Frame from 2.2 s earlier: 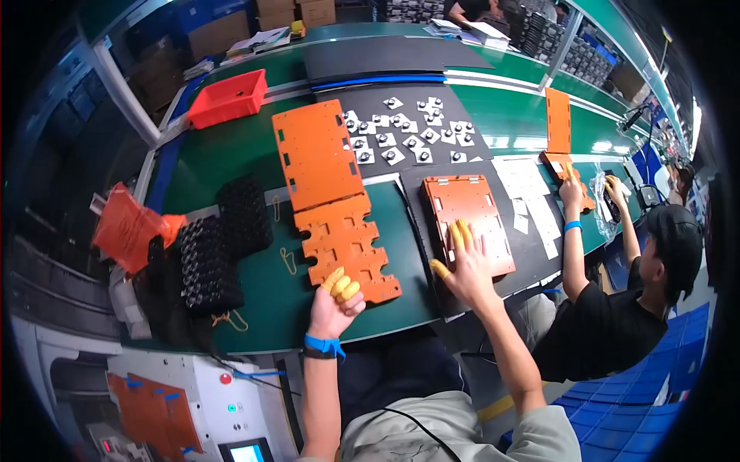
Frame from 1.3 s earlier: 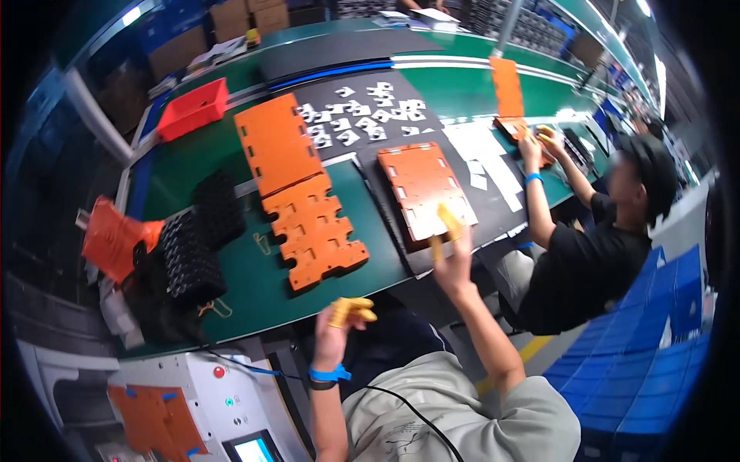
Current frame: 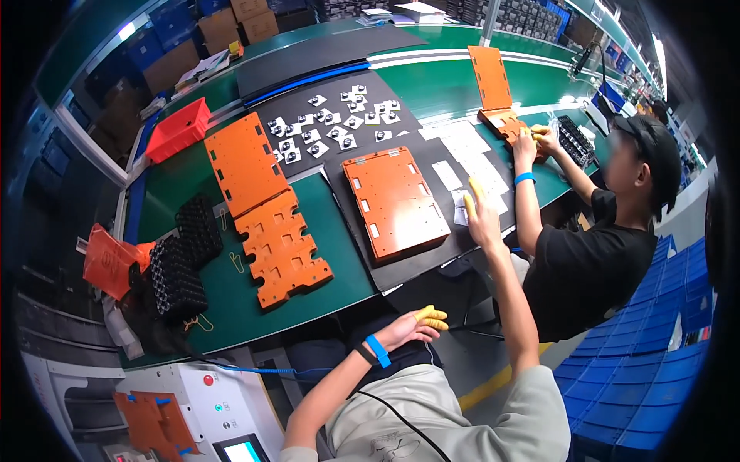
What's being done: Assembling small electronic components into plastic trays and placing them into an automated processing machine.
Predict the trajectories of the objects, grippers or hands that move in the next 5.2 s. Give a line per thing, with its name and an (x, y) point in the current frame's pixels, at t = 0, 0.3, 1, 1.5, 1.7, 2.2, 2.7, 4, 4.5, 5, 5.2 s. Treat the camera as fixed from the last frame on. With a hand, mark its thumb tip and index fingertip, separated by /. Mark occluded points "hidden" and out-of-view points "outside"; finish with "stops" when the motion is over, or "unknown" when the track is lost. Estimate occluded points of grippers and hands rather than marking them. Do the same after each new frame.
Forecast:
stack of white square circuit boards: (461, 216) (449, 235) (407, 292) (400, 297) (384, 273) (355, 246) (363, 227) (350, 232) (350, 225) (384, 223) (376, 237)
left hand: (429, 306)/(445, 316) (429, 288)/(451, 299) (394, 265)/(422, 266) (400, 266)/(412, 280) (379, 245)/(397, 251) (350, 219)/(353, 241) (346, 201)/(375, 197) (344, 204)/(354, 217) (345, 206)/(358, 203) (366, 199)/(387, 199) (368, 209)/(387, 214)
right hand: (463, 202)/(469, 183) (457, 261)/(465, 229) (419, 294)/(416, 277) (465, 196)/(467, 189) (461, 191)/(463, 186) (447, 170)/(448, 161) (423, 180)/(423, 170) (434, 127)/(435, 121) (431, 127)/(432, 125) (413, 177)/(411, 166) (486, 188)/(493, 180)

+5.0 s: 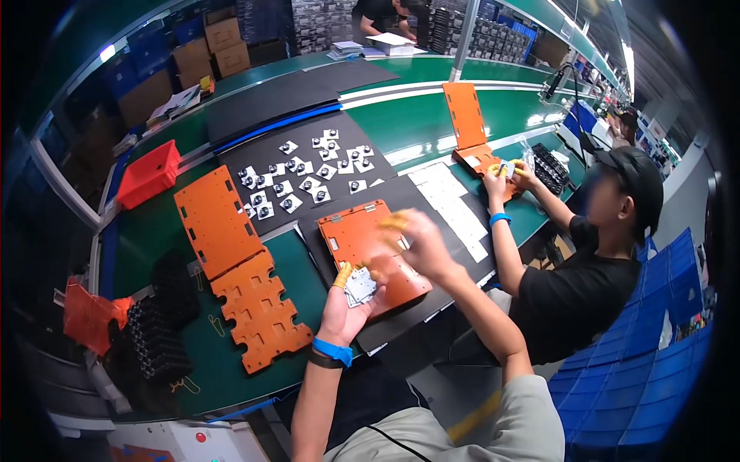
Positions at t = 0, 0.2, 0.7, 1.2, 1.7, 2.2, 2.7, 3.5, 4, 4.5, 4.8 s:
stack of white square circuit boards: (360, 286) (353, 302) (330, 336) (294, 357) (228, 395) (215, 417) (224, 407) (240, 419) (242, 430) stops
small black round lens: hidden hidden hidden hidden hidden hidden (173, 369) (250, 394) stops
left hand: (340, 264)/(362, 261) (342, 275)/(362, 278) (325, 311)/(339, 315) (278, 334)/(294, 335) (206, 388)/(223, 379) (200, 417)/(203, 393) (208, 405)/(214, 386) (240, 416)/(231, 387) (270, 417)/(231, 399) (272, 417)/(234, 396) (271, 417)/(236, 393)
right hand: (387, 238)/(383, 226) (460, 234)/(467, 225) (463, 260)/(467, 258) (368, 287)/(369, 284) (211, 376)/(205, 370) (149, 314)/(155, 303) (175, 376)/(175, 365) (256, 400)/(246, 386) (256, 404)/(247, 391) (262, 408)/(254, 392) (263, 406)/(257, 391)

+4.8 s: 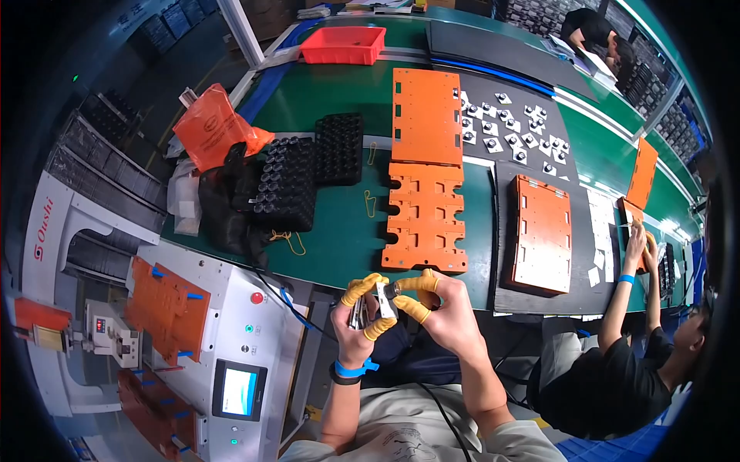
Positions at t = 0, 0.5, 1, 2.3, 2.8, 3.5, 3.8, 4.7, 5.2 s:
stack of white square circuit boards: (360, 313) (366, 309) (385, 325) (377, 290) (385, 275) (353, 288) (332, 275) (313, 293) (325, 315)
white square circuit board: (385, 301) (391, 299) (390, 295) (459, 193) (452, 188) stops
white square circuit board: hidden hidden hidden hidden hidden hidden hidden (320, 277) (341, 301)
small black round lens: hidden hidden hidden hidden hidden hidden (304, 139) (330, 263) (344, 288)
left hand: (399, 320)/(376, 276) (403, 316)/(384, 274) (364, 289)/(398, 280) (362, 285)/(393, 255) (363, 255)/(392, 249) (347, 275)/(374, 270) (316, 272)/(348, 260) (341, 295)/(313, 256) (363, 316)/(330, 273)
right hand: (397, 304)/(401, 286) (401, 305)/(406, 285) (400, 309)/(399, 277) (460, 192)/(468, 199) (406, 261)/(395, 239) (351, 264)/(348, 261) (304, 146)/(307, 136) (336, 276)/(337, 251) (357, 299)/(342, 273)

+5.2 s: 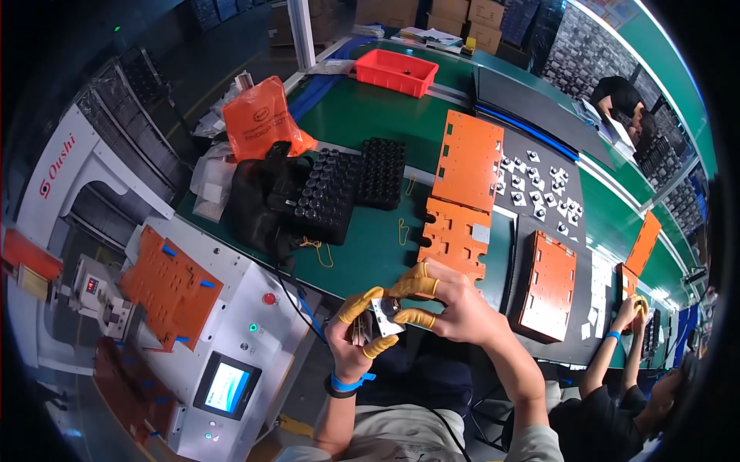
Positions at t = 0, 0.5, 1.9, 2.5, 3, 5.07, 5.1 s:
stack of white square circuit boards: (362, 329) (379, 332) (364, 309) (347, 301) (350, 304) (418, 315) (421, 316)
white square circuit board: (386, 318) (395, 329) (478, 256) stops
small black round lens: hidden hidden hidden (331, 223) (380, 295) (456, 296) (456, 296)
left hand: (399, 335)/(373, 291) (376, 330)/(395, 299) (353, 294)/(377, 289) (329, 293)/(358, 285) (366, 305)/(365, 275) (420, 303)/(437, 306) (424, 303)/(440, 307)
right hand: (401, 318)/(393, 292) (412, 342)/(406, 303) (341, 223)/(348, 212) (328, 229)/(339, 219) (383, 302)/(382, 287) (469, 291)/(478, 282) (459, 298)/(469, 285)

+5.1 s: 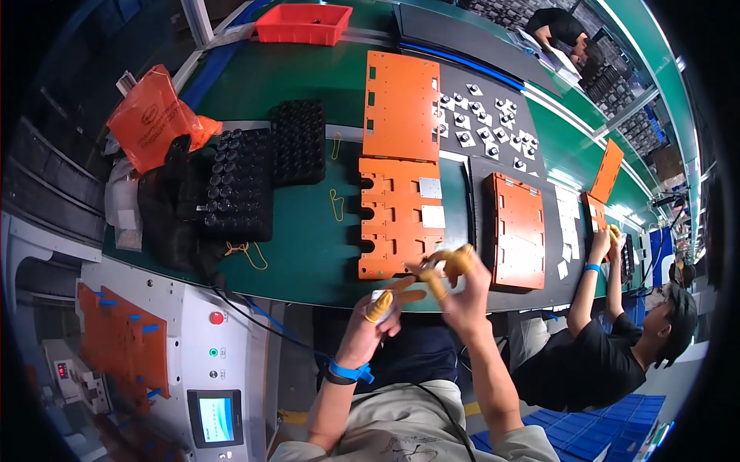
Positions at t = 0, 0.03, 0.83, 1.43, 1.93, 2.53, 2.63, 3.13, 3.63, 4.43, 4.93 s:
stack of white square circuit boards: (379, 303) (383, 304) (381, 329) (375, 333) (376, 302) (362, 302) (353, 301) (302, 323) (289, 336) (313, 359) (336, 368)
white square circuit board: hidden hidden (402, 313) (395, 314) (443, 248) (434, 244) (444, 243) (436, 248) stops
white square circuit board: hidden hidden hidden hidden hidden hidden hidden hidden hidden (322, 350) (362, 365)
small black round lens: (419, 271) (419, 274) (413, 308) (402, 311) hidden hidden hidden hidden hidden hidden hidden
small black round lens: hidden hidden hidden hidden hidden hidden hidden hidden hidden (337, 317) (362, 330)
left hand: (379, 290)/(399, 286) (383, 290)/(402, 287) (421, 329)/(398, 279) (401, 331)/(396, 284) (381, 290)/(397, 273) (355, 288)/(380, 272) (342, 287)/(370, 270) (291, 310)/(307, 290) (286, 329)/(288, 301) (350, 333)/(314, 311) (373, 342)/(342, 326)
right hand: (433, 263)/(441, 251) (423, 275)/(432, 259) (422, 326)/(425, 301) (413, 337)/(420, 307) (445, 247)/(451, 253) (441, 245)/(458, 246) (445, 243)/(465, 245) (303, 220)/(323, 207) (236, 202)/(251, 191) (342, 331)/(340, 312) (366, 342)/(373, 326)

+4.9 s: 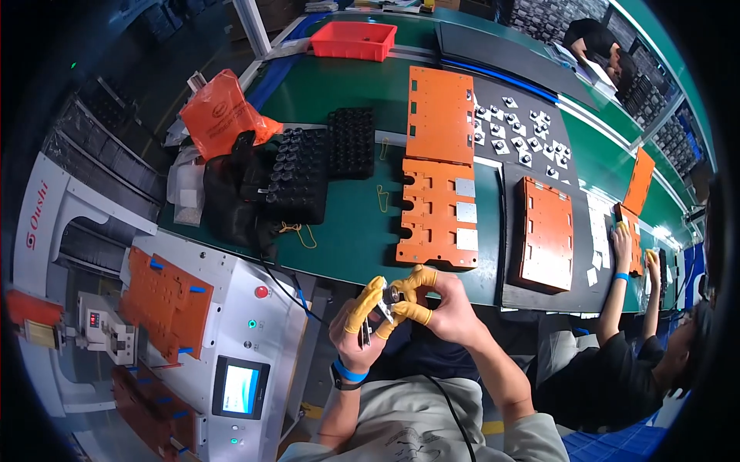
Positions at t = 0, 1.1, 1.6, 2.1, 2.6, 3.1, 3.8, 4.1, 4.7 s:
stack of white square circuit boards: (364, 331) (401, 293) (375, 292) (352, 290) (332, 288) (328, 292) (320, 309) (329, 318) (353, 327)
white square circuit board: (385, 306) (441, 272) (414, 242) (416, 231) (408, 230) stops
white square circuit board: hidden hidden hidden hidden hidden hidden (341, 286) (356, 292) (382, 303)
small black round lens: hidden hidden hidden hidden hidden hidden (348, 275) (362, 282) (388, 291)
left hand: (401, 313)/(375, 291) (428, 286)/(414, 259) (396, 246)/(390, 248) (394, 242)/(388, 237) (324, 274)/(343, 268) (309, 279)/(339, 272) (366, 299)/(327, 262) (381, 305)/(346, 269) (397, 312)/(373, 277)
right hand: (394, 308)/(402, 296) (429, 284)/(437, 260) (436, 280)/(442, 253) (433, 288)/(437, 264) (314, 203)/(318, 187) (292, 178)/(305, 171) (358, 284)/(354, 266) (375, 293)/(370, 269) (404, 299)/(392, 274)

